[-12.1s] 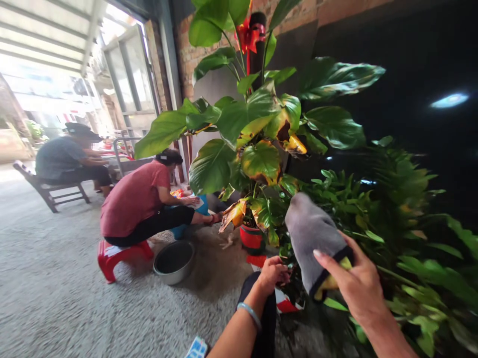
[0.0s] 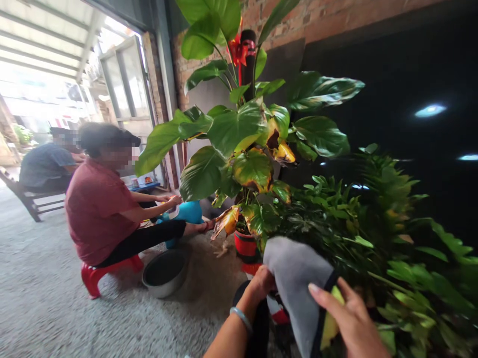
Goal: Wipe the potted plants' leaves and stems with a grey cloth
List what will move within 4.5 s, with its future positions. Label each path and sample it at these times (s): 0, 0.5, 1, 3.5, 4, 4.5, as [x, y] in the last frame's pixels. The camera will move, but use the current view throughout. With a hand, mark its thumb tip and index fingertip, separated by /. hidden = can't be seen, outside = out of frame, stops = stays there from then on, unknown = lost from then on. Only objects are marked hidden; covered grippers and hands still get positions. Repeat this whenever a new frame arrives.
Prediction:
grey and yellow cloth: [302, 286] [317, 286] [333, 301] [275, 270] [291, 266] [302, 270]
right hand: [310, 281]/[307, 272] [323, 282]/[323, 277] [347, 291]/[349, 279] [283, 261]/[286, 258] [298, 261]/[301, 260] [305, 274]/[308, 261]

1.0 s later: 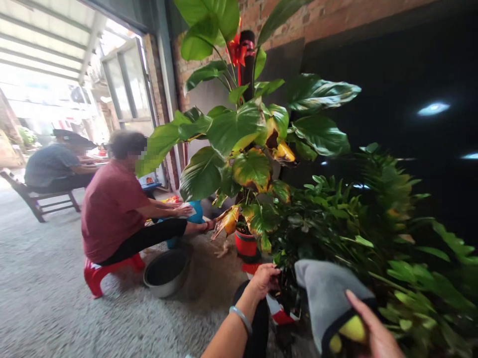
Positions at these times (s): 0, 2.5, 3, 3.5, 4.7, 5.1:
grey and yellow cloth: [334, 301] [275, 270] [291, 266] [302, 270] [356, 268] [348, 269]
right hand: [347, 291]/[350, 279] [283, 261]/[286, 258] [298, 261]/[301, 260] [304, 274]/[308, 261] [350, 292]/[352, 276] unknown

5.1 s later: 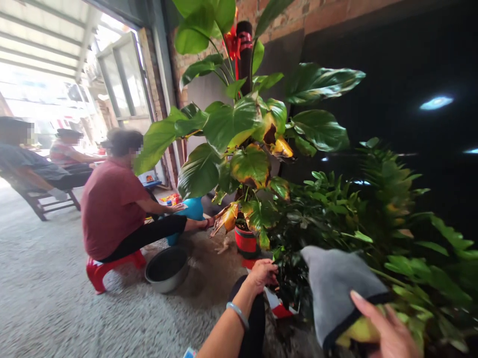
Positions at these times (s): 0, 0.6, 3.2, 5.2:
grey and yellow cloth: [346, 263] [332, 266] [294, 278] [325, 304]

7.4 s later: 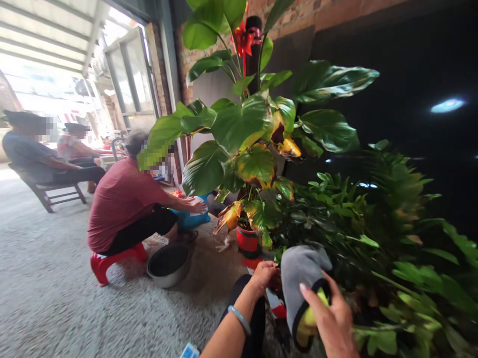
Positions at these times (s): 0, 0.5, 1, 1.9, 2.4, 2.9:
grey and yellow cloth: [305, 286] [287, 295] [312, 278] [294, 298] [297, 301] [297, 302]
right hand: [303, 283]/[309, 273] [284, 292]/[291, 282] [305, 276]/[310, 269] [295, 294]/[295, 282] [300, 300]/[299, 288] [298, 305]/[298, 295]

